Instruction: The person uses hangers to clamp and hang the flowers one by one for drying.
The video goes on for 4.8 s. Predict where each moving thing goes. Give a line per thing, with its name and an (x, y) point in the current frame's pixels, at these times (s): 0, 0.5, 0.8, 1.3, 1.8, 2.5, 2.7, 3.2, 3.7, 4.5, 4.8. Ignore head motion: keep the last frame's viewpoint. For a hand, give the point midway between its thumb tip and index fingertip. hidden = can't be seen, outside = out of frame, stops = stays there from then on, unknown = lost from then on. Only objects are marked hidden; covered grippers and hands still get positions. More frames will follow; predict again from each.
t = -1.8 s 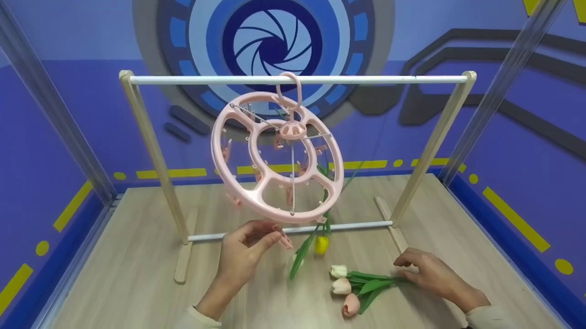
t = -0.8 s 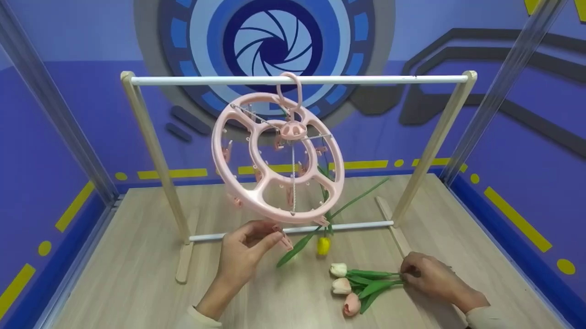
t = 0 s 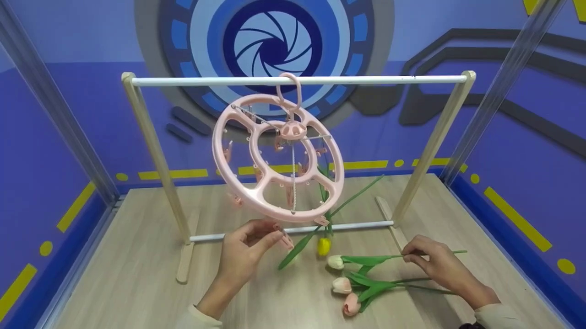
cream white tulip: (380, 259) (368, 256) (355, 259) (325, 253) (303, 250) (300, 248) (300, 249) (299, 248) (300, 245) (308, 246) (311, 244)
left hand: (282, 232) (282, 231) (285, 231) (286, 231) (290, 231) (295, 231) (295, 231) (294, 230) (284, 224) (260, 202) (264, 208)
right hand: (404, 261) (392, 258) (378, 258) (348, 249) (327, 244) (317, 244) (316, 244) (314, 245) (318, 245) (329, 244) (330, 244)

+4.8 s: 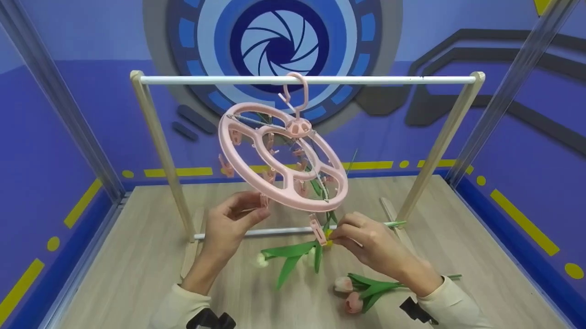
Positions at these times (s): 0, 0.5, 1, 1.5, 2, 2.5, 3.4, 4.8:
cream white tulip: (316, 244) (322, 237) (332, 229) (333, 224) (330, 232) stops
pink tulip: (385, 289) (385, 289) (385, 289) (385, 289) (385, 289) (385, 289) (387, 287) (386, 268)
left hand: (269, 207) (277, 222) (284, 230) stops
right hand: (335, 244) (337, 240) (346, 230) (360, 233) (384, 248) (396, 270) (409, 284) (403, 267)

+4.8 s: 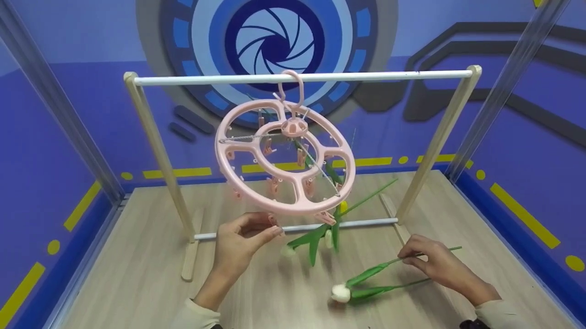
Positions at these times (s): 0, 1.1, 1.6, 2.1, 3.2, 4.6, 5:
pink tulip: (385, 265) (338, 248) (311, 244) (304, 237) (304, 236) (317, 238) (320, 232)
left hand: (279, 226) (287, 226) (291, 226) (294, 226) (294, 225) (263, 200) (269, 213)
right hand: (403, 263) (360, 247) (335, 237) (323, 235) (316, 238) (340, 234) (344, 230)

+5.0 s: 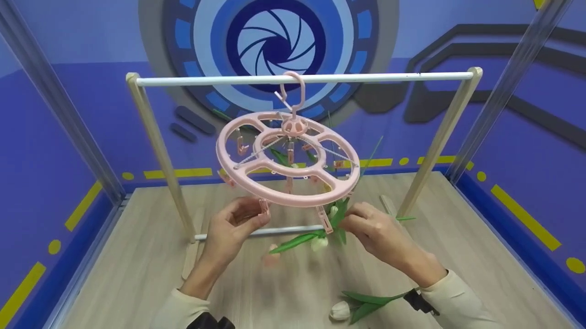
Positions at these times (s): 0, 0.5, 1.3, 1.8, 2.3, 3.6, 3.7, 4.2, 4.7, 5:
pink tulip: (320, 233) (327, 225) stops
pale blush-white tulip: (385, 300) (385, 300) (385, 300) (385, 300) (385, 300) (387, 296) (387, 292) (379, 283) (371, 274) (361, 269)
left hand: (270, 214) (284, 226) stops
right hand: (344, 231) (347, 226) (349, 237) (371, 259) (391, 275) (409, 295) (407, 292) (400, 283) (393, 275) (385, 270)

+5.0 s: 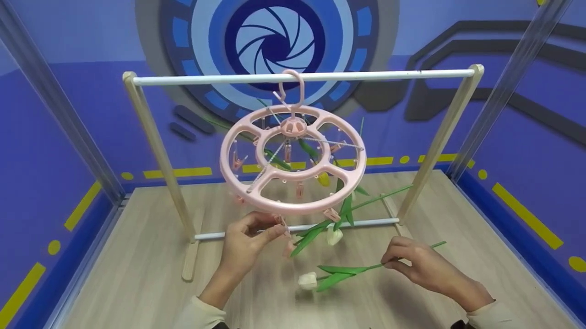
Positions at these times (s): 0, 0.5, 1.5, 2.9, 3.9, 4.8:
pale blush-white tulip: (362, 270) (338, 263) (299, 244) (299, 239) (301, 218) (301, 207)
left hand: (285, 227) (284, 228) (293, 227) (294, 225) (285, 212) (278, 209)
right hand: (386, 269) (363, 260) (326, 241) (313, 238) (343, 217) (379, 211)

